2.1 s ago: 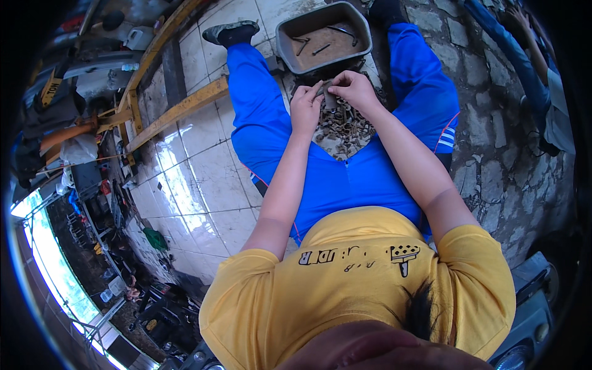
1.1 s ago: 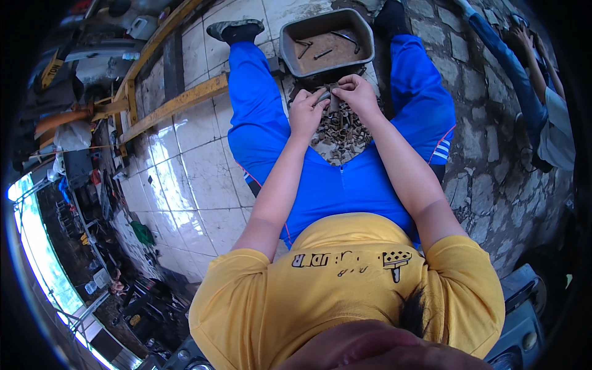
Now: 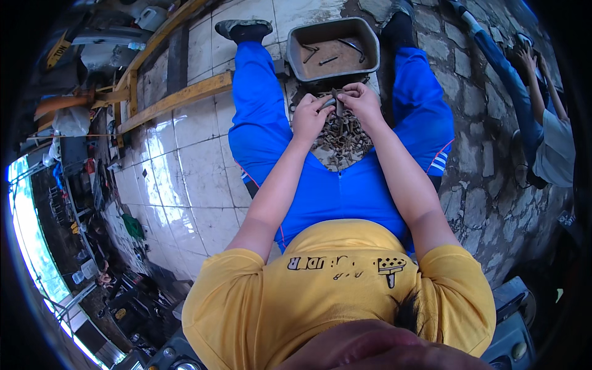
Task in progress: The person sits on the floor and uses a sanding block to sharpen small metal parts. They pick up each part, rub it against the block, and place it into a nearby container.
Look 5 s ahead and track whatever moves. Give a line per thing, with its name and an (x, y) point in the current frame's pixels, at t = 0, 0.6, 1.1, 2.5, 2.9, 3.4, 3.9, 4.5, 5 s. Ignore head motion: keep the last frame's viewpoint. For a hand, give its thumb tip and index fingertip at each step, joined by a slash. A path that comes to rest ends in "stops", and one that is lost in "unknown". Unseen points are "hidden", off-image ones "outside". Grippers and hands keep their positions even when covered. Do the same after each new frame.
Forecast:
small curved metal part: (328, 103) (327, 98) (326, 99) (310, 94) (315, 93) (312, 92) (319, 94) stops
brown sandpaper piece: (339, 105) (338, 100) (337, 104) (338, 97) (336, 98) (331, 90) (338, 88) (337, 95) (334, 100)
left hand: (332, 110)/(329, 97) (331, 105)/(327, 93) (331, 105)/(328, 93) (305, 90)/(315, 89) (311, 91)/(320, 87) (309, 91)/(317, 85) (317, 93)/(322, 88) (324, 99)/(316, 91) (326, 102)/(319, 93)
right hand: (337, 97)/(341, 90) (338, 93)/(341, 86) (336, 95)/(339, 88) (342, 87)/(342, 83) (344, 86)/(342, 81) (345, 83)/(339, 80) (340, 88)/(341, 78) (336, 94)/(332, 90) (338, 92)/(330, 91)

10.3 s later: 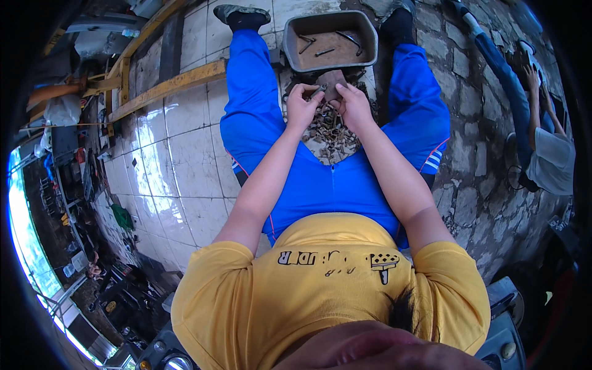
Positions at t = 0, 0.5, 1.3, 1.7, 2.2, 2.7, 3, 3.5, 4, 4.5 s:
brown sandpaper piece: (331, 85) (329, 85) (335, 95) (332, 85) (329, 99) (327, 99) (329, 92) stops
right hand: (336, 87)/(329, 85) (333, 87)/(326, 85) (336, 88)/(340, 74) (329, 89)/(327, 81) (331, 98)/(326, 86) (332, 96)/(325, 80) (333, 95)/(326, 79) (335, 91)/(330, 75) (331, 94)/(325, 79) (332, 96)/(326, 80)

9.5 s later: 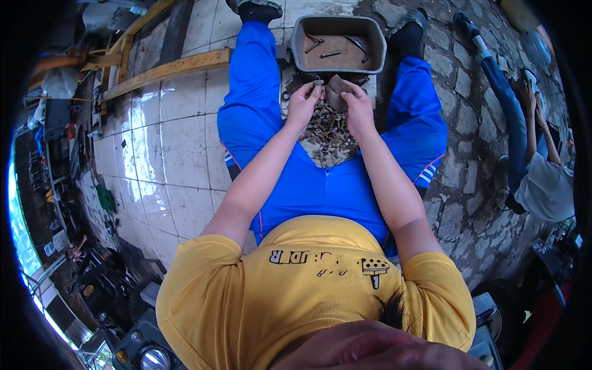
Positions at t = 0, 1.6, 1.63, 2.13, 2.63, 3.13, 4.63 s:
small curved metal part: (317, 84) (328, 97) (328, 96) (322, 89) (318, 92) (319, 85) (324, 86)
left hand: (320, 87)/(321, 82) (331, 101)/(327, 91) (332, 101)/(328, 91) (325, 91)/(327, 89) (322, 92)/(321, 89) (320, 86)/(323, 82) (319, 87)/(321, 84)
right hand: (342, 93)/(340, 80) (338, 94)/(342, 86) (339, 94)/(343, 86) (348, 86)/(347, 80) (333, 97)/(326, 85) (348, 88)/(343, 80) (341, 90)/(346, 79)

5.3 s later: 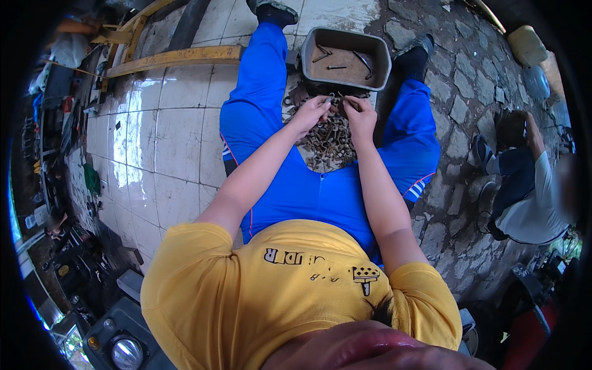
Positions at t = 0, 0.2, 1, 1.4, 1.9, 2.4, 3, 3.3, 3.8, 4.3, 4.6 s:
brown sandpaper piece: (347, 105) (342, 101) (339, 107) (333, 111) (335, 110) (351, 115) (320, 119) stops
long flat file-like tool: hidden hidden hidden hidden hidden hidden (366, 114) (366, 114) (368, 115) (360, 109) (366, 95)
right hand: (344, 101)/(346, 95) (339, 103)/(337, 95) (345, 98)/(338, 96) (346, 97)/(340, 94) (349, 95)/(343, 91) (363, 102)/(362, 98) (365, 132)/(371, 133) (368, 131)/(373, 133) (365, 128)/(367, 131) (358, 122)/(368, 126) (364, 109)/(372, 109)

